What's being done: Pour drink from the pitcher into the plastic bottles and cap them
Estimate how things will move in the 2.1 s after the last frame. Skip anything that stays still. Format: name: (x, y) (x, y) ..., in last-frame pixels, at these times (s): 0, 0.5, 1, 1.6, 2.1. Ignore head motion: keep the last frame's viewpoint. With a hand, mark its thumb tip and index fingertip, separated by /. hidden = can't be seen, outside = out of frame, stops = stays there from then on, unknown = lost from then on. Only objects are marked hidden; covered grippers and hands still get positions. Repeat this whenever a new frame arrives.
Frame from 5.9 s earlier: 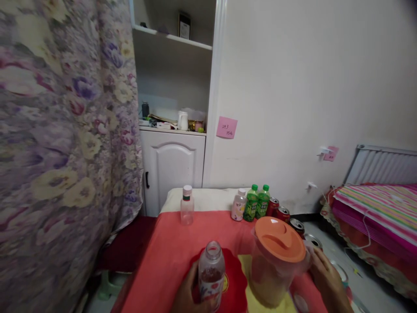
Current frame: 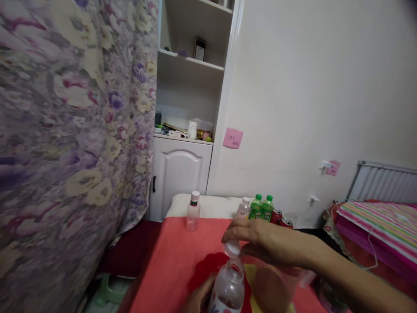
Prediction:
white bottle cap: (232, 249) (234, 261) (235, 261) (235, 259) (233, 257)
right hand: (243, 254)/(223, 253) (245, 271)/(229, 266) (246, 262)/(224, 267) (247, 268)/(233, 267) (240, 278)/(221, 249)

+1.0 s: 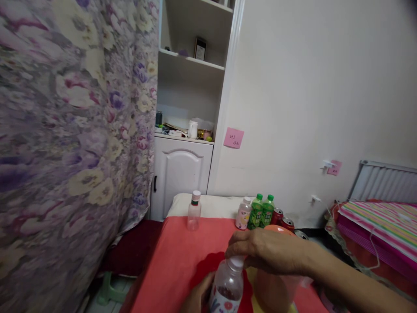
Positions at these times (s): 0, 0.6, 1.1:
right hand: (247, 261)/(226, 266) (248, 267)/(234, 266) (241, 278)/(222, 249)

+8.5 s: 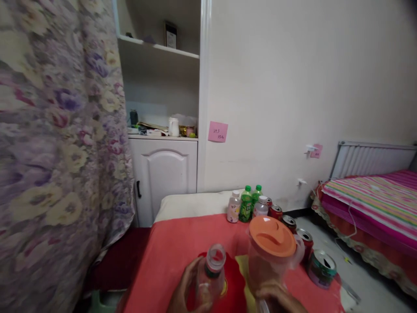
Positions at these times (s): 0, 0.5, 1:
clear plastic bottle with green neck band: (210, 280) (210, 274) (208, 270)
left hand: (209, 299)/(201, 262) (212, 287)/(201, 261) (211, 285)/(201, 261)

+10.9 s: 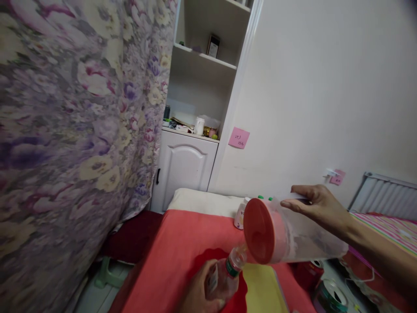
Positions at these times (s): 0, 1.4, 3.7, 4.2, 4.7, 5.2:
clear plastic bottle with green neck band: (225, 277) (222, 278) hidden (220, 265) (220, 267) (221, 269)
clear pitcher with orange lid: (293, 233) (283, 237) (283, 271) stops
white bottle cap: hidden hidden outside (283, 296) (264, 272) (242, 244)
right hand: (280, 201)/(304, 208) (266, 206)/(291, 212) outside/(304, 301) unknown

